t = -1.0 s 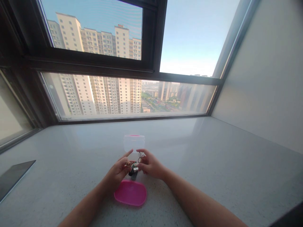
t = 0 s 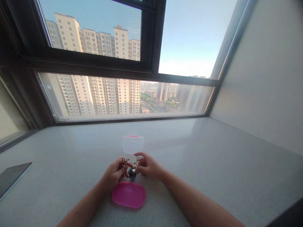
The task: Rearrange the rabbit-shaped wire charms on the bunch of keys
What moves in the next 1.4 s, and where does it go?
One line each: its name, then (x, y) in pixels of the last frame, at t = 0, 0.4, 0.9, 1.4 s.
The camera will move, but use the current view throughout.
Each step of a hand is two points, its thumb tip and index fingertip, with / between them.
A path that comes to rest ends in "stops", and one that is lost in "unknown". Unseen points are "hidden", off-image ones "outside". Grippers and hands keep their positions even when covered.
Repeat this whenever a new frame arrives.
right hand: (135, 171)/(135, 157) (135, 172)/(133, 167) (134, 172)/(133, 168) (135, 171)/(133, 170)

